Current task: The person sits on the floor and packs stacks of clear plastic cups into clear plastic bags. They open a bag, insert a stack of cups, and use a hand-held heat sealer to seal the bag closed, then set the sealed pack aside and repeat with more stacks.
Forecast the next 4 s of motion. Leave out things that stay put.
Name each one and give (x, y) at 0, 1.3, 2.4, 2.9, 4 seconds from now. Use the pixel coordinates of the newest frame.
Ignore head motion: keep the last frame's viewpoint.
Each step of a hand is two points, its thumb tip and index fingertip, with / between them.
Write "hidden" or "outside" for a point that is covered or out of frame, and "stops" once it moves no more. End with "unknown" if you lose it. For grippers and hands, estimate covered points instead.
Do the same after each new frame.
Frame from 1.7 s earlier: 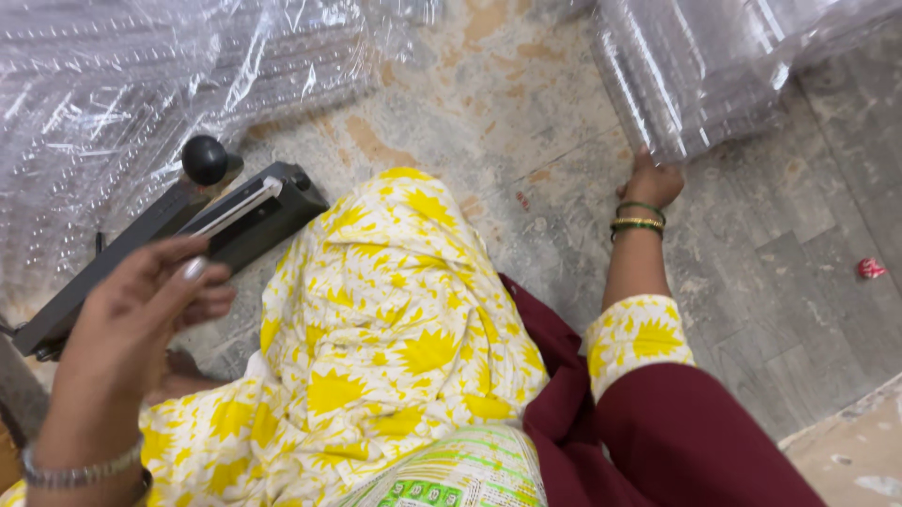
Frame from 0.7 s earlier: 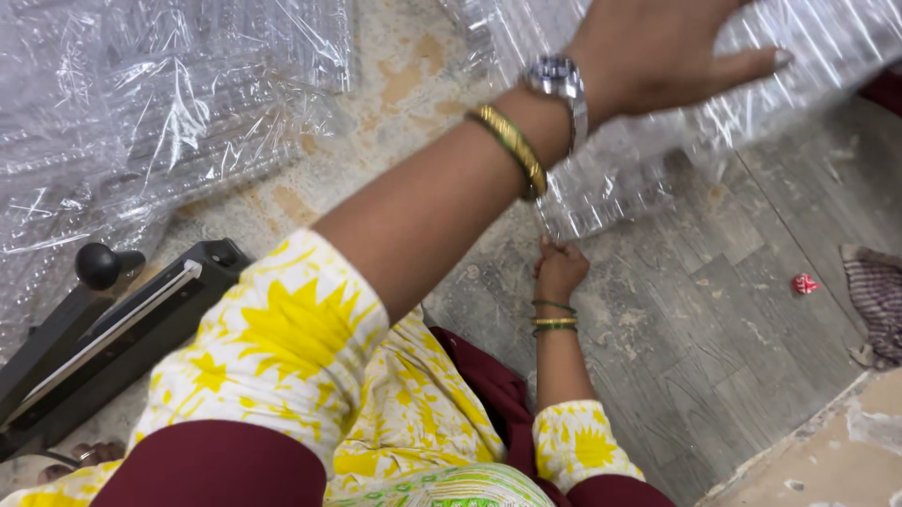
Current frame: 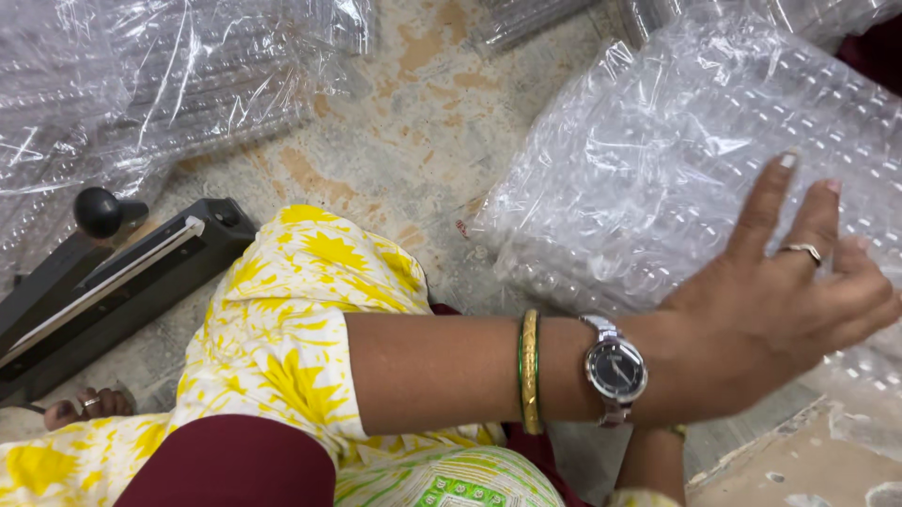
pile of clear bagged cup packs: (691, 183) (482, 5) (410, 79) stops
clear bag of stacked cups: hidden hidden outside (49, 404) (302, 335)
left hand: (793, 322)/(871, 271) (530, 101)/outside outside outside (231, 326)/(233, 327)
right hand: (762, 298)/(751, 300) (698, 87)/(769, 24) outside (163, 356)/(14, 272) (285, 156)/(298, 164)

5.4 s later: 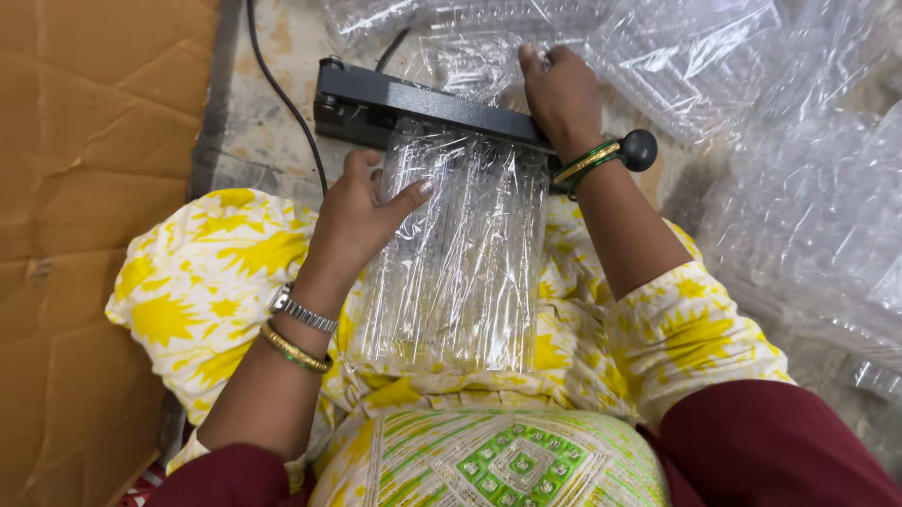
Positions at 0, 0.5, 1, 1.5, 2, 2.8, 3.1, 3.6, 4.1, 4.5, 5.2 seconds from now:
black heat sealer: (451, 117) (466, 114) (476, 124) (533, 219) stops
clear bag of stacked cups: hidden hidden hidden hidden hidden (820, 252) (521, 218) (516, 242) (649, 334) (570, 286) (458, 240)
left hand: (422, 190)/(375, 161) (433, 206)/(374, 141) (425, 200)/(367, 138) (393, 199)/(377, 157) (354, 172)/(353, 158) (566, 269)/(561, 154) (446, 221)/(432, 169) (462, 212)/(453, 198) (519, 274)/(507, 182) (556, 246)/(512, 230) (426, 249)/(396, 184)
right hand: (530, 45)/(547, 61) (535, 37)/(560, 36) (519, 51)/(567, 12) (504, 246)/(590, 154) unknown

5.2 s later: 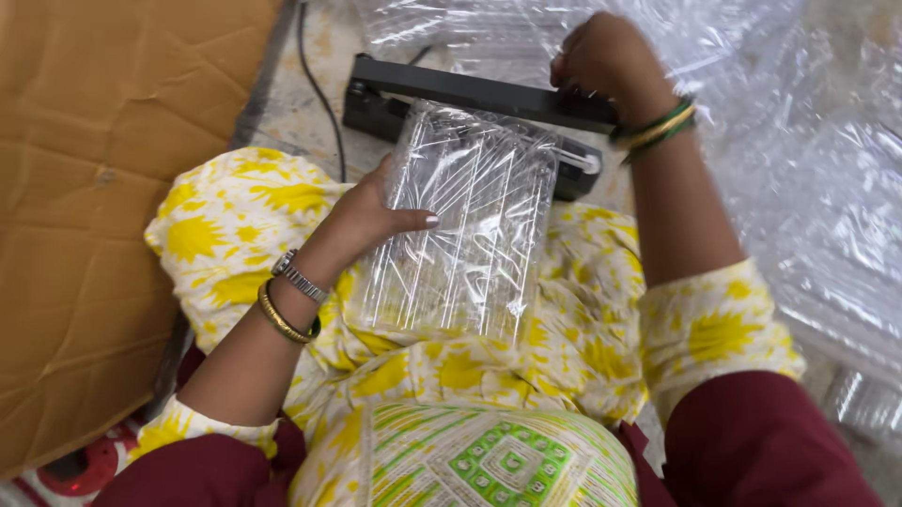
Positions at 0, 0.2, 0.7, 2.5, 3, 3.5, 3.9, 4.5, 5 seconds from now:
black heat sealer: (472, 101) (475, 115) (474, 127) (514, 150) stops
clear bag of stacked cups: hidden hidden hidden hidden outside outside (704, 247) (510, 220) (528, 208)
left hand: (429, 224)/(408, 169) (425, 226)/(413, 155) (428, 178)/(386, 158) (356, 145)/(359, 140) (420, 149)/(418, 140) (488, 189)/(485, 171) (605, 257)/(629, 158) (470, 214)/(462, 174) (467, 150)/(446, 158)
right hand: (564, 70)/(568, 78) (537, 77)/(548, 89) (532, 81)/(546, 104) outside (714, 260)/(812, 214) (750, 271)/(758, 244) (836, 343)/(813, 341) (574, 177)/(562, 145) (574, 221)/(579, 192)

